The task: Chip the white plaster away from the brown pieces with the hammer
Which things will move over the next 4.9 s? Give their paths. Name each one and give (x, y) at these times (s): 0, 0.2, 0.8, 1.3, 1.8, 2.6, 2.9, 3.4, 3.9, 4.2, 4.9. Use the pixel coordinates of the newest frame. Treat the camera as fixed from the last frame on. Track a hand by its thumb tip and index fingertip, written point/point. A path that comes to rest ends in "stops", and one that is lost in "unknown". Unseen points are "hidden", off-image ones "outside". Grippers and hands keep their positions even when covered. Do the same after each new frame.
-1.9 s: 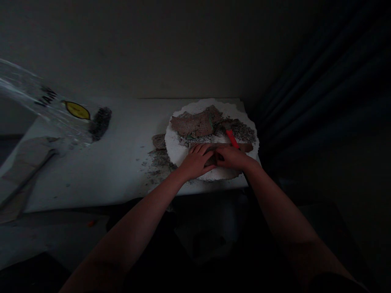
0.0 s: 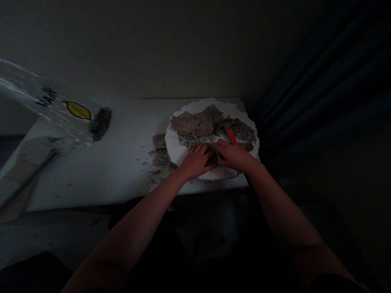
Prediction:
thin gray metal pin: hidden hidden hidden hidden hidden (187, 178) (191, 173) (196, 168) (202, 163) hidden hidden
left hand: (215, 166)/(214, 154) (216, 164)/(216, 154) (178, 187)/(175, 189) (177, 176)/(181, 166) (175, 178)/(171, 180) (187, 179)/(186, 180) (190, 174)/(192, 173) (196, 164)/(199, 159) (202, 170)/(202, 169) (179, 183)/(177, 185) (180, 173)/(183, 165)
right hand: (219, 157)/(216, 155) (221, 154)/(220, 154) (217, 160)/(217, 161) (216, 160)/(216, 161) (216, 160)/(215, 160) (216, 159)/(216, 159) (217, 157)/(216, 156) (217, 156)/(216, 154) (204, 164)/(204, 165) (214, 151)/(215, 153) (214, 160)/(214, 161)

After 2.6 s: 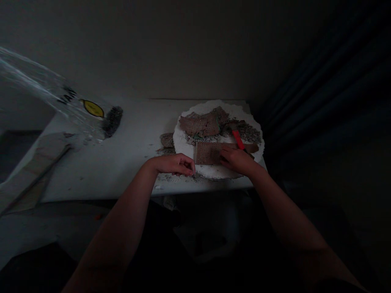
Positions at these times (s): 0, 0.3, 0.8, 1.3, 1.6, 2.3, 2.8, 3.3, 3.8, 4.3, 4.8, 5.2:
thin gray metal pin: (194, 175) (198, 171) (203, 166) (209, 161) hidden hidden hidden hidden hidden hidden hidden hidden
left hand: (194, 176)/(193, 177) (197, 172)/(198, 171) (203, 162)/(206, 158) (209, 167)/(208, 167) (186, 180)/(184, 182) (185, 172)/(189, 164) (185, 172)/(189, 163) (178, 151)/(178, 150) (215, 162)/(214, 157) (214, 163)/(214, 158) (221, 162)/(220, 160) (220, 159)/(220, 158)
right hand: (222, 158)/(221, 158) (223, 156)/(222, 156) (223, 155)/(222, 153) (211, 162)/(211, 163) (221, 150)/(222, 152) (219, 159)/(220, 160) (220, 159)/(219, 160) (219, 159)/(220, 160) (218, 160)/(219, 160) (218, 160)/(218, 159) (226, 155)/(223, 154) (226, 155)/(223, 154)

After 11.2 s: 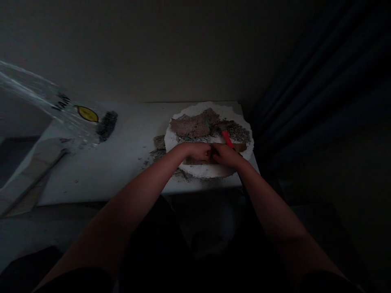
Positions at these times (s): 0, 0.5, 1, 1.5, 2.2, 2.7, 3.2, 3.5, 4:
left hand: (208, 159)/(206, 162) (208, 159)/(207, 161) (205, 157)/(208, 157) (207, 159)/(207, 160) (209, 158)/(209, 158) (177, 167)/(171, 170) (192, 150)/(192, 150) (206, 160)/(205, 160) (207, 161)/(204, 160)

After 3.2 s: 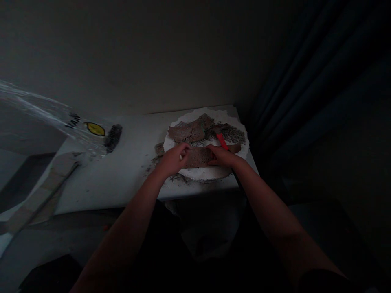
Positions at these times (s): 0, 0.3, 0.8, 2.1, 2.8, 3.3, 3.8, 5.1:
left hand: (188, 155)/(188, 155) (202, 163)/(202, 163) (204, 164)/(201, 163) (203, 169)/(202, 158) (201, 168)/(202, 157) (203, 169)/(202, 158) (203, 168)/(203, 157) (203, 170)/(202, 154)
right hand: (210, 165)/(205, 152) (208, 164)/(204, 152) (209, 164)/(204, 152) (204, 163)/(202, 161) (202, 162)/(201, 159) (203, 163)/(202, 160) stops

